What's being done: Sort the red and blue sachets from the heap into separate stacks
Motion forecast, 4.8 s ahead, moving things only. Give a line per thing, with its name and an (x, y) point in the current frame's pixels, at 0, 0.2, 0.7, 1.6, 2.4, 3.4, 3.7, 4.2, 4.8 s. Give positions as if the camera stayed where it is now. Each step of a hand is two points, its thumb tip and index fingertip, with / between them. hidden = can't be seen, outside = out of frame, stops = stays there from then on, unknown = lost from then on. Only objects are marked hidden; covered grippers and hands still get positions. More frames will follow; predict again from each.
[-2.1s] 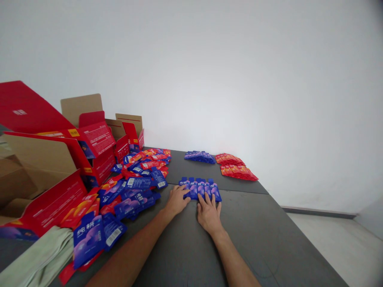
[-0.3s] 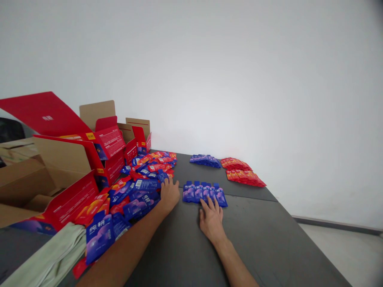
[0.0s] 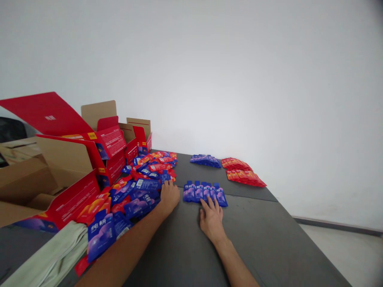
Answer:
blue sachet: (166, 178) (168, 179) (165, 181) (196, 195) (180, 212) (219, 193) stops
left hand: (178, 190)/(176, 189) (173, 188)/(173, 186) (168, 187)/(172, 182) (193, 208)/(192, 213) (181, 193)/(179, 198) (215, 200)/(217, 193) (217, 201)/(219, 196) (216, 203)/(218, 198) (203, 204)/(206, 196)
right hand: (204, 211)/(202, 199) (204, 211)/(201, 200) (204, 211)/(201, 202) (198, 206)/(201, 215) (185, 219)/(187, 227) (223, 201)/(223, 196) (226, 204)/(226, 199) (225, 207)/(225, 200) (220, 205)/(219, 196)

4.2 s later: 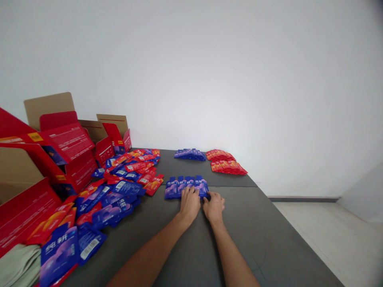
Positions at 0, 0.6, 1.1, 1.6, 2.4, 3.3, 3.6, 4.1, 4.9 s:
blue sachet: (129, 188) (129, 188) (129, 188) (140, 188) (169, 203) (171, 196) (169, 196) (169, 201) (161, 211)
left hand: (198, 196)/(200, 191) (183, 200)/(187, 191) (147, 203)/(148, 195) (151, 199)/(157, 189) (165, 202)/(164, 198) (167, 216)/(170, 214) (168, 213)/(169, 215) (170, 212)/(170, 215) (155, 193)/(158, 201)
right hand: (207, 199)/(208, 192) (201, 199)/(200, 190) (178, 208)/(175, 198) (177, 209)/(174, 198) (169, 209)/(172, 215) (168, 210)/(173, 216) (171, 206)/(173, 218) (176, 203)/(178, 215) (168, 208)/(173, 222)

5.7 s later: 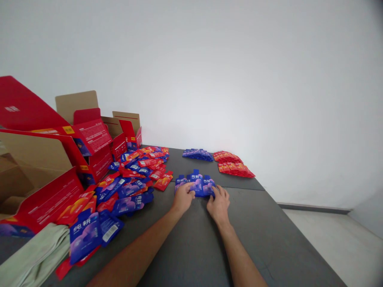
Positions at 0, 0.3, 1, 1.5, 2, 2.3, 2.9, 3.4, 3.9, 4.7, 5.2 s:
blue sachet: (126, 206) (126, 206) (126, 206) (126, 206) (126, 206) (126, 206) (128, 209) (175, 202) (179, 203) (185, 193) (178, 190)
left hand: (194, 193)/(196, 183) (198, 190)/(200, 183) (200, 194)/(202, 188) (201, 196)/(202, 186) (179, 201)/(180, 191) (156, 203)/(156, 193) (152, 199)/(154, 194) (175, 185)/(177, 185) (179, 189)/(178, 195) (184, 199)/(180, 191) (180, 194)/(180, 193)
right hand: (212, 197)/(211, 187) (213, 197)/(209, 190) (213, 197)/(209, 190) (213, 197)/(210, 188) (189, 199)/(185, 190) (172, 203)/(168, 196) (166, 207)/(161, 201) (176, 205)/(175, 198) (184, 205)/(183, 212) (186, 203)/(184, 205) (184, 204)/(184, 207)

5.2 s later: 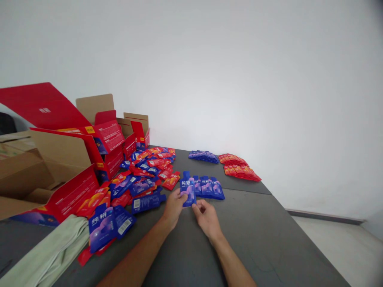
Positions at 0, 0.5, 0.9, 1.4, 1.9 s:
blue sachet: (188, 190) (195, 187) (199, 184) stops
left hand: (190, 194)/(189, 193) (192, 199)/(191, 186) (197, 192)/(199, 182) (201, 194)/(202, 186) (200, 196)/(202, 184)
right hand: (194, 203)/(194, 207) (201, 199)/(200, 199) (215, 197)/(214, 188) (213, 199)/(212, 189) (212, 199)/(211, 189)

